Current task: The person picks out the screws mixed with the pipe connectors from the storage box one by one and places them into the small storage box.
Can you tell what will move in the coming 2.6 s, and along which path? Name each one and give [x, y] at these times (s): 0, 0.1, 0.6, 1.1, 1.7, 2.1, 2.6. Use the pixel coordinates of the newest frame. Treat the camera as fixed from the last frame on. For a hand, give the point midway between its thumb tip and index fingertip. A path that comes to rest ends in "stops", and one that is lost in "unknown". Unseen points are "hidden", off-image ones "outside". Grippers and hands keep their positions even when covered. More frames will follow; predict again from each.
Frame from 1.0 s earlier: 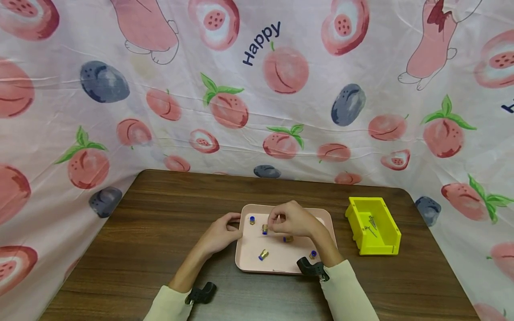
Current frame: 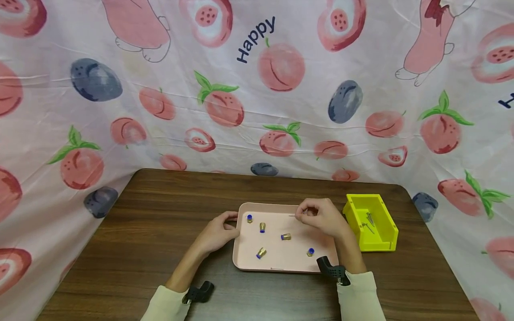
silver screw: [293, 215] [298, 215] [321, 208] [343, 204] [365, 206] [369, 212] [368, 218]
right hand: [287, 216] [292, 215] [313, 210] [338, 205] [360, 203] [364, 201] [365, 201]

